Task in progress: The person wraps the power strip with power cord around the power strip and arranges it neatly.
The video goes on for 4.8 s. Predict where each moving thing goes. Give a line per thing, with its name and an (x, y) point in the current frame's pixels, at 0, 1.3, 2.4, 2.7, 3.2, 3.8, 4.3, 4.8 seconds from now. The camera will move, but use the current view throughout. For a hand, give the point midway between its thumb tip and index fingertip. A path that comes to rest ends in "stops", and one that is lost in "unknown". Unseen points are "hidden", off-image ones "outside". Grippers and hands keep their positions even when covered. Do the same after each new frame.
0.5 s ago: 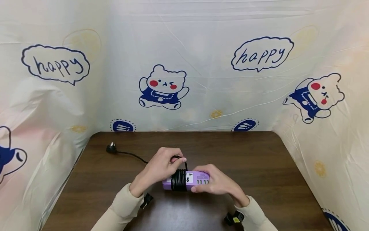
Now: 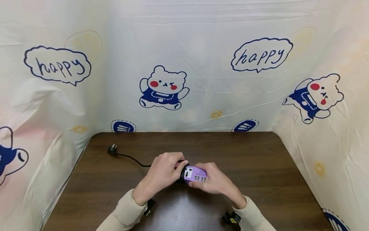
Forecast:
purple power strip with black cord: (184, 173) (196, 152) (196, 154) (200, 151) (199, 151) (194, 160) (193, 165) (189, 173)
left hand: (180, 164) (181, 171) (180, 181) (178, 186) (177, 192) (181, 186) (183, 175) unknown
right hand: (185, 180) (194, 158) (194, 161) (198, 158) (198, 157) (195, 165) (193, 170) (190, 177)

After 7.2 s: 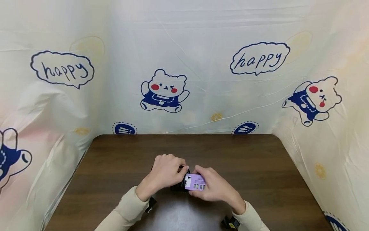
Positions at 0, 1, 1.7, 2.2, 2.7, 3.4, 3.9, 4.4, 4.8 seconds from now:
purple power strip with black cord: (184, 180) (185, 169) (186, 164) (187, 163) (184, 160) (187, 160) (189, 159) (199, 156) (200, 157)
left hand: (180, 170) (179, 168) (174, 167) (169, 170) (170, 174) (177, 181) (183, 185) (185, 194) (182, 192)
right hand: (186, 187) (186, 177) (186, 171) (187, 170) (185, 168) (187, 167) (189, 166) (200, 163) (203, 164)

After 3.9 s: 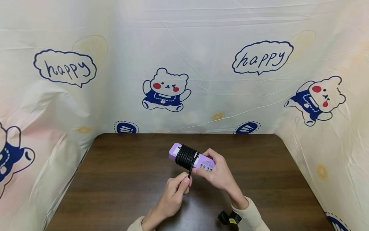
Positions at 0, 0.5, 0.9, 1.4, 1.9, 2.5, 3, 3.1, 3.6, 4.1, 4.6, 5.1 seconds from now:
purple power strip with black cord: (191, 158) (201, 156) (202, 157) (195, 168) (189, 177) (184, 185) (182, 184) (181, 184) (182, 180) (184, 175) (186, 170) (184, 169)
left hand: (184, 184) (187, 193) (183, 191) (182, 181) (179, 175) (182, 168) (183, 167) (182, 167) (182, 170) (181, 168) (182, 170) (179, 174)
right hand: (191, 165) (202, 163) (205, 163) (198, 174) (193, 182) (188, 190) (185, 190) (185, 190) (184, 187) (185, 182) (186, 179) (185, 177)

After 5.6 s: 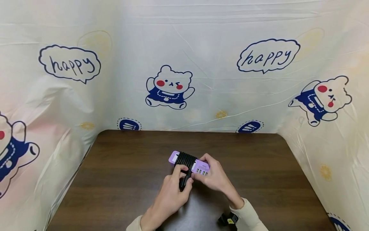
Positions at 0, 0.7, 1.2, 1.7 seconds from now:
left hand: (185, 176) (186, 182) (183, 184) (186, 188)

